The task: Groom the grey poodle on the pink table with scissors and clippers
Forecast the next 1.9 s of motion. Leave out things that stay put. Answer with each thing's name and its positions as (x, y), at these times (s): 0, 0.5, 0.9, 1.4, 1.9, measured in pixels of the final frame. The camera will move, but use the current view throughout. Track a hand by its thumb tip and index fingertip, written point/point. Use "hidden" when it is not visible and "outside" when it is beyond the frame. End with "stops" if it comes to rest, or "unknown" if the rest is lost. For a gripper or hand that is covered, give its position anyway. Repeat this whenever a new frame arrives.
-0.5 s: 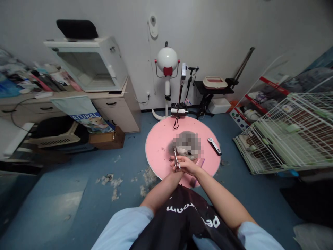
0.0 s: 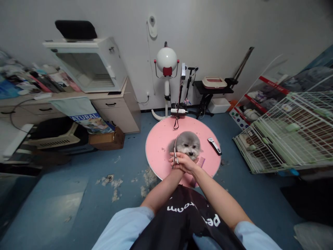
curved steel scissors: (175, 155) (200, 170) (200, 174) (202, 172) (204, 171)
purple grooming comb: (198, 172) (198, 172) (198, 172) (198, 172) (210, 158)
right hand: (173, 162)/(169, 156) (187, 176)/(189, 176) (195, 175)/(197, 180) unknown

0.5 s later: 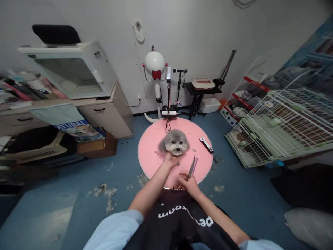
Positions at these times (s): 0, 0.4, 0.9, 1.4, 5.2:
curved steel scissors: (190, 171) (192, 174) (194, 173) (195, 171) (184, 175)
purple grooming comb: (192, 170) (192, 170) (192, 170) (201, 158) (197, 173)
right hand: (178, 178)/(180, 178) (186, 176)/(189, 181) unknown

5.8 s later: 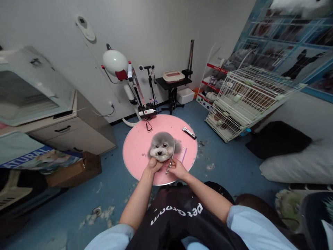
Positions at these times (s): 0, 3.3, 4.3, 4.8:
grey poodle: (163, 147) (147, 145) (147, 143) (148, 142)
curved steel scissors: (171, 160) (163, 189) (184, 166) (167, 146)
purple grooming comb: (182, 160) (157, 190) (180, 147) (173, 142)
left hand: (161, 152)/(163, 151) (141, 150)/(141, 149) stops
right hand: (166, 170)/(168, 164) (159, 179)/(157, 181) (182, 158)/(183, 158) (166, 140)/(166, 142)

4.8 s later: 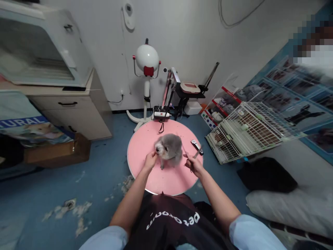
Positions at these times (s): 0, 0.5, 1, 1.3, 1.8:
curved steel scissors: (187, 158) (186, 162) (195, 158) (185, 162) (186, 159)
left hand: (160, 153)/(160, 155) (164, 153)/(162, 154) (169, 156)/(166, 157) (171, 158)/(167, 159) (173, 158)/(168, 160)
right hand: (189, 153)/(186, 153) (188, 156)/(185, 159) (192, 165)/(193, 164) (188, 171)/(187, 167) (188, 170)/(187, 166)

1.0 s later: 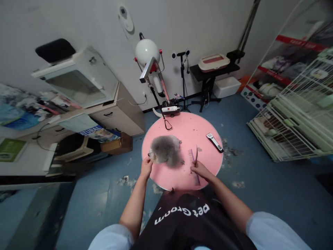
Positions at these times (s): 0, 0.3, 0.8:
curved steel scissors: (196, 160) (173, 166) (174, 163)
right hand: (190, 168)/(192, 167) (175, 177)/(175, 171) (174, 175)/(173, 171)

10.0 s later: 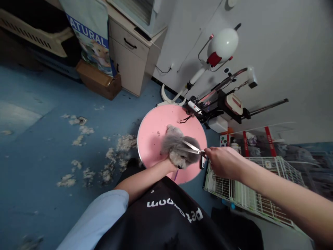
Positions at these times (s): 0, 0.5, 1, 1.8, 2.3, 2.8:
grey poodle: (180, 149) (181, 149) (186, 145) (191, 144) (188, 142) (189, 139)
curved steel scissors: (196, 150) (195, 150) (189, 168) (188, 200) (184, 182) hidden
purple grooming comb: (175, 176) (175, 176) (175, 176) (200, 170) (189, 156) hidden
left hand: (183, 143)/(190, 142) (182, 142)/(190, 144) (183, 150)/(185, 151) (189, 150)/(191, 152) (186, 152)/(186, 153) (191, 144)/(193, 145)
right hand: (216, 161)/(210, 158) (214, 155)/(207, 152) (186, 168)/(186, 173) (192, 179)/(188, 175) (188, 176)/(184, 172) unknown

